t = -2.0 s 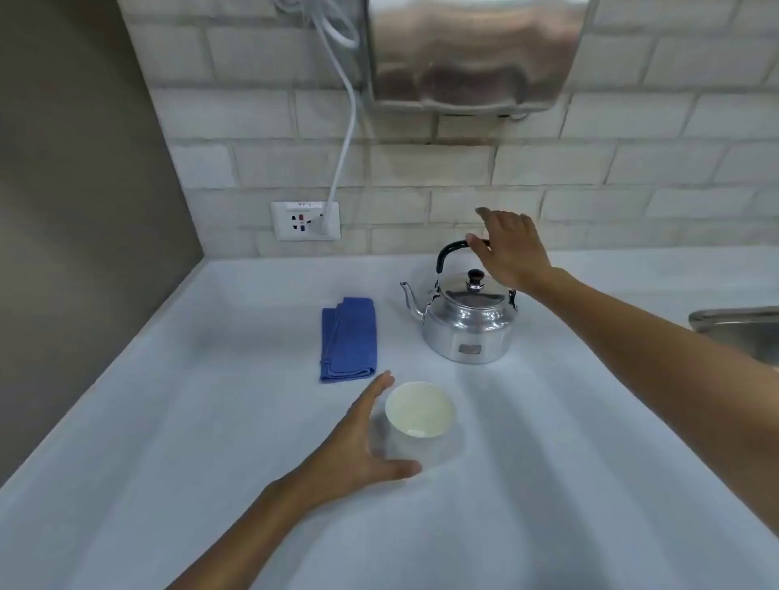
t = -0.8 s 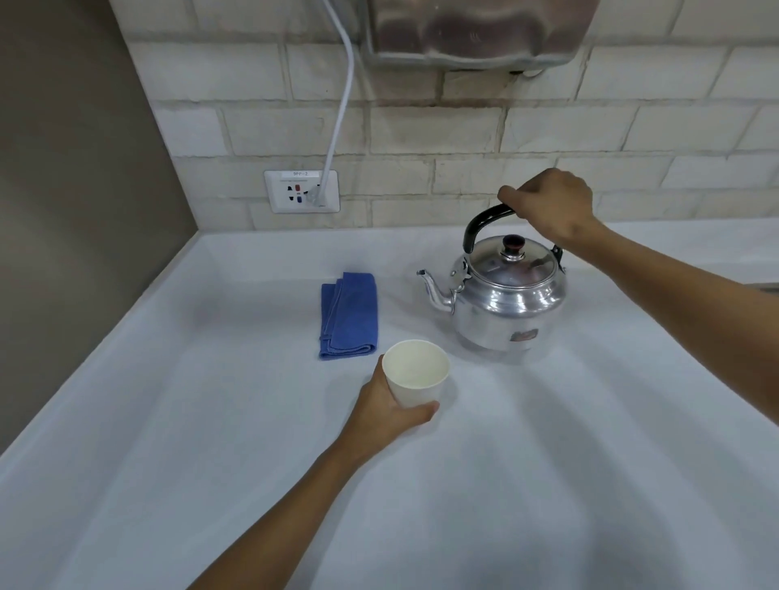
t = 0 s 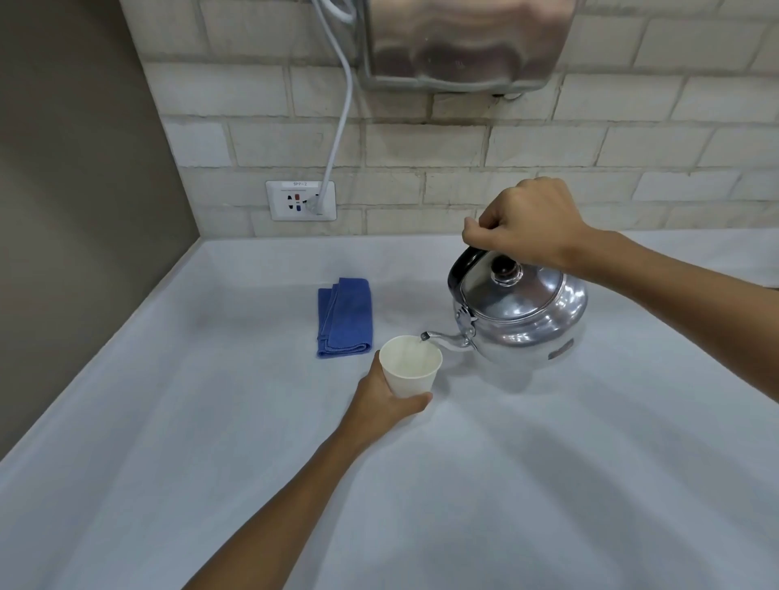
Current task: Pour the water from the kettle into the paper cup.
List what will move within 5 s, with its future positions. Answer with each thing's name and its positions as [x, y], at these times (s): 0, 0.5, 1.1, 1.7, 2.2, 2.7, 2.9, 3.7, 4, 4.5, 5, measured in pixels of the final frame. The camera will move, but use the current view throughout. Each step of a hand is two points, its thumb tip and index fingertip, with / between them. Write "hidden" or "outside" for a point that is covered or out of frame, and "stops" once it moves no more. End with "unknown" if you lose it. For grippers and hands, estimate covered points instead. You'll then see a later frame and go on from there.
silver kettle with black handle: [519, 307] [525, 296] [529, 293] [538, 288] [542, 285] [544, 283] [546, 281] [550, 279] [546, 282] [525, 321] [480, 293]
right hand: [472, 220]/[517, 235] [465, 209]/[515, 219] [467, 204]/[515, 216] [471, 199]/[514, 219] [473, 194]/[515, 215] [477, 191]/[528, 210] [476, 190]/[527, 209] [482, 187]/[530, 205] [480, 190]/[531, 205] [504, 218]/[540, 237] [482, 207]/[495, 227]

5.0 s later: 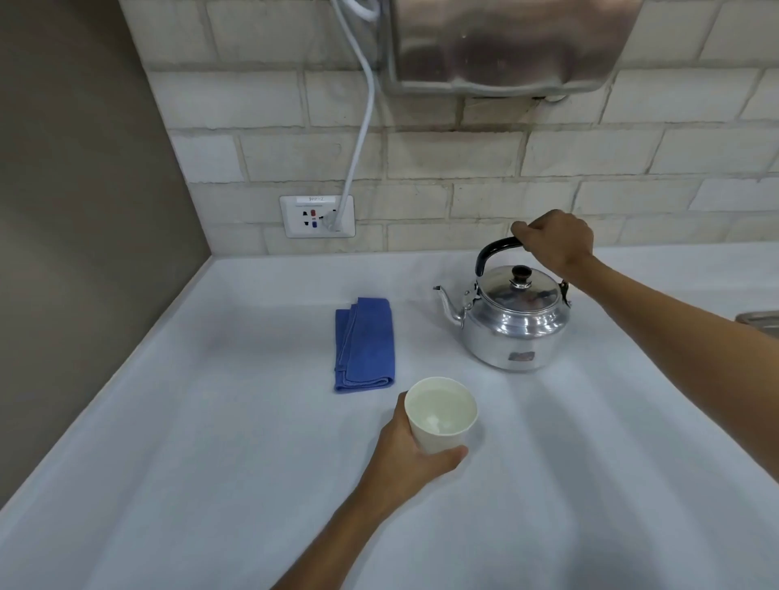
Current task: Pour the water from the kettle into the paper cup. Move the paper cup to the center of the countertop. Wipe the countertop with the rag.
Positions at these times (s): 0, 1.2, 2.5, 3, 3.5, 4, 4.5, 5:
silver kettle with black handle: [515, 320] [499, 316] stops
folded blue rag: [365, 344] [365, 344] [393, 377] [364, 380] [317, 479] [316, 574] outside outside
left hand: [467, 453]/[434, 398] [466, 457]/[437, 395] [430, 381]/[440, 347] [402, 365]/[407, 338] [360, 447]/[370, 407] [365, 540]/[377, 491] [418, 570]/[422, 505] [485, 559]/[473, 490]
right hand: [520, 226]/[534, 249] [486, 415]/[497, 385] [490, 421]/[497, 379] [486, 420]/[492, 380] stops

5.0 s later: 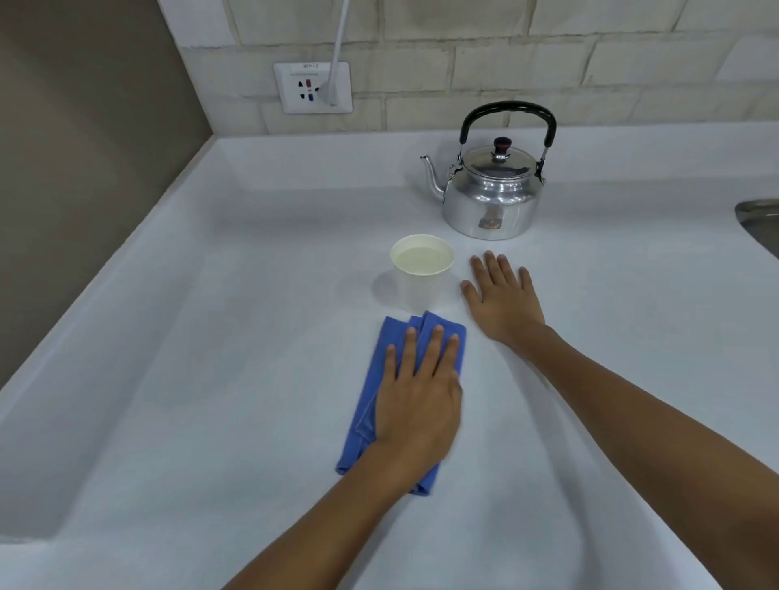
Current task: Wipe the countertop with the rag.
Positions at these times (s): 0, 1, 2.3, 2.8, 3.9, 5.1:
folded blue rag: [405, 400] [429, 400] [512, 302] [497, 303] [509, 337] [479, 380]
left hand: [450, 370]/[446, 323] [385, 282]/[378, 258] [385, 278]/[376, 253] [386, 278]/[370, 251] [387, 280]/[371, 253] [371, 300]/[362, 273]
right hand: [467, 283]/[478, 255] [398, 375]/[421, 332] [482, 285]/[500, 253] [467, 291]/[465, 253] [485, 326]/[485, 285] [533, 291]/[531, 265]

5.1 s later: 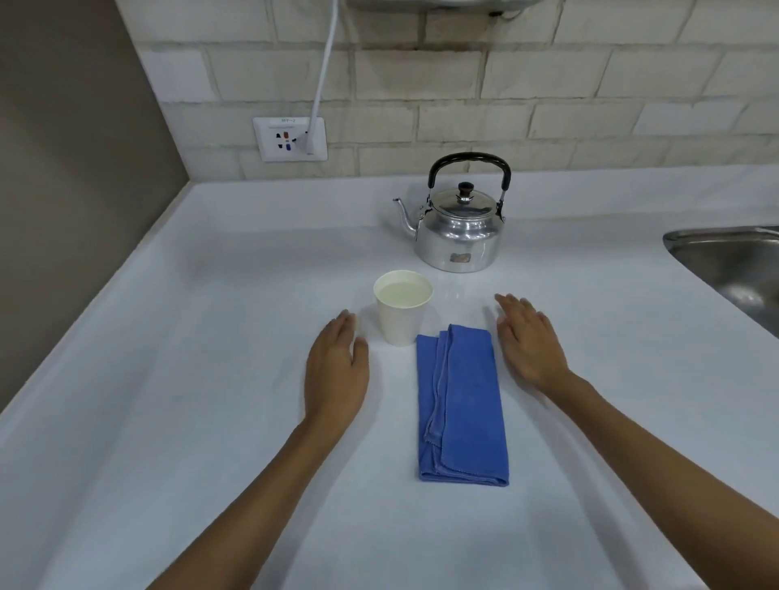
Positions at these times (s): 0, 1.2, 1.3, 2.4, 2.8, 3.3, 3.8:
folded blue rag: [463, 405] [350, 402] [359, 390] [335, 312] [352, 307] [356, 286] [358, 271]
left hand: [357, 335]/[346, 308] [359, 362]/[341, 327] [367, 349]/[347, 318] [349, 283]/[339, 261] [370, 284]/[373, 262] [374, 265]/[374, 245] [373, 250]/[371, 232]
right hand: [505, 318]/[501, 294] [487, 319]/[486, 293] [486, 319]/[486, 293] [486, 319]/[483, 291] stops

